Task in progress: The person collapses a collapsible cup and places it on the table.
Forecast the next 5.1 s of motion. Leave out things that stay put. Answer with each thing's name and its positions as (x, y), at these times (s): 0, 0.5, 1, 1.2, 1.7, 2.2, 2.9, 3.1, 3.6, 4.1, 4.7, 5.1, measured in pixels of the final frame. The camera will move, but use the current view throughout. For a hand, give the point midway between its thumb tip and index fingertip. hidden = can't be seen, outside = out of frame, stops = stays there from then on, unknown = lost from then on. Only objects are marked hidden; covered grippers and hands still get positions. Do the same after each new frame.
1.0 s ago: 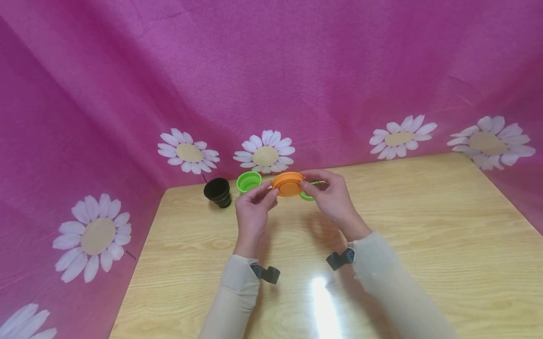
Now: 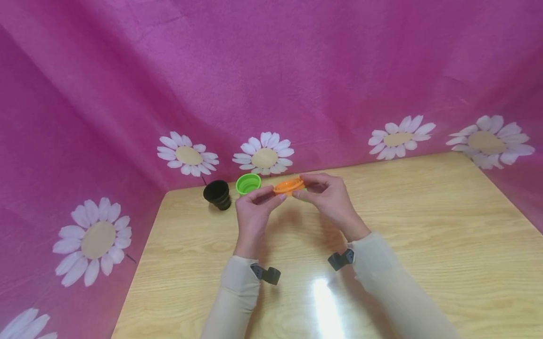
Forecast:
orange collapsible cup: (288, 186) (284, 185) (275, 187) stops
green collapsible cup: (249, 186) (249, 186) (249, 186) (249, 186) (249, 186) (249, 186) (249, 186) (249, 186) (249, 184) (250, 183) (269, 191) (278, 196)
left hand: (282, 189) (282, 190) (280, 195) (281, 195) (282, 197) (283, 198) (261, 202) (250, 197) (253, 186) (254, 185) (266, 196) (277, 199)
right hand: (298, 184) (298, 187) (293, 192) (293, 193) (289, 195) (291, 200) (278, 191) (272, 190) (261, 183) (261, 182) (281, 190) (293, 199)

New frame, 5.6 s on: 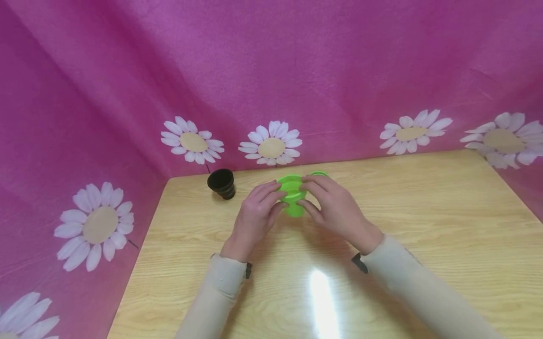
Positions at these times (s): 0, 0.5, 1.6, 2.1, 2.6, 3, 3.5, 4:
green collapsible cup: (293, 194) (295, 204) (305, 199) (296, 197) (288, 187) (289, 185) (293, 186) (296, 186)
right hand: (302, 195) (301, 194) (314, 189) (306, 185) (302, 195) (303, 192) (305, 190) (309, 178)

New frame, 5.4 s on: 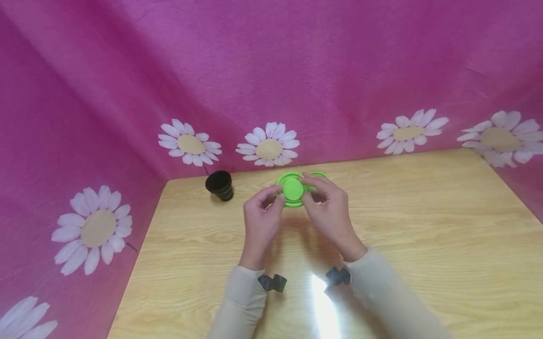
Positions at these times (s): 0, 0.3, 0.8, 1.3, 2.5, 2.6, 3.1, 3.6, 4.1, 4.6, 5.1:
green collapsible cup: (293, 189) (292, 191) (293, 194) (292, 194) (287, 188) (287, 188) (284, 186) (278, 186) (266, 181) (257, 184) (256, 185)
left hand: (287, 189) (286, 185) (290, 189) (290, 189) (279, 188) (279, 187) (274, 186) (272, 188) (263, 189) (257, 192) (255, 193)
right hand: (304, 186) (305, 186) (305, 188) (305, 188) (302, 182) (301, 181) (298, 178) (287, 184) (275, 184) (269, 187) (265, 191)

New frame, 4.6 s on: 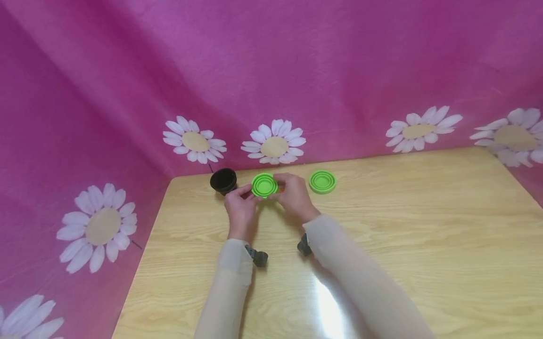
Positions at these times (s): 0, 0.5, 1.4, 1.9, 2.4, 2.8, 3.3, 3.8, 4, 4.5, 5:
black collapsible cup: (224, 182) (224, 182) (224, 182) (224, 182) (225, 181) (227, 180) (254, 184) (288, 192) (296, 194) (305, 200) (310, 215)
left hand: (262, 190) (260, 191) (251, 199) (226, 193) (226, 184) (230, 183) (253, 186) (283, 193) (295, 197) (301, 202) (305, 201)
right hand: (274, 185) (270, 189) (263, 183) (248, 181) (234, 184) (238, 182) (265, 183) (301, 197) (310, 200) (314, 200) (315, 201)

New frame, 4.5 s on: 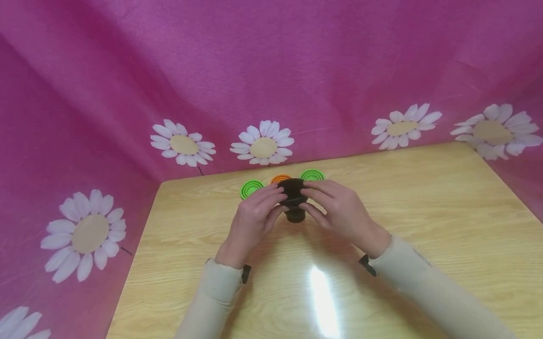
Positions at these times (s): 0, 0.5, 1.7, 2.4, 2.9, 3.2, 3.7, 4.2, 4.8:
black collapsible cup: (293, 199) (297, 213) (302, 201) (293, 188) (298, 191) (299, 190) (291, 187) (294, 189) (300, 193)
right hand: (303, 198) (303, 199) (315, 188) (308, 196) (303, 193) (303, 192) (306, 190) (312, 184) (314, 185)

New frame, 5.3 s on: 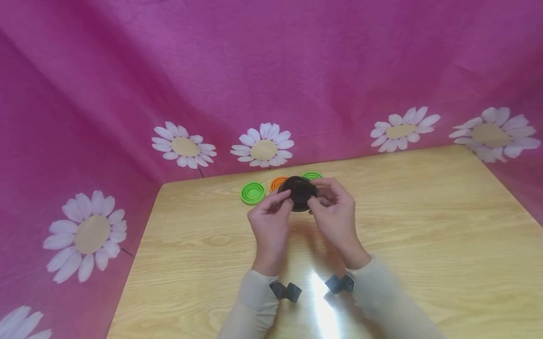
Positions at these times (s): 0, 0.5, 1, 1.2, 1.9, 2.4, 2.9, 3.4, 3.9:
black collapsible cup: (298, 193) (299, 195) (300, 199) (299, 197) (297, 192) (289, 192) (269, 187) (248, 185) (233, 190)
left hand: (294, 192) (291, 190) (294, 193) (290, 192) (285, 191) (279, 193) (264, 191) (246, 191) (232, 196)
right hand: (312, 189) (305, 192) (307, 196) (308, 193) (312, 189) (300, 189) (277, 188) (258, 187) (243, 191)

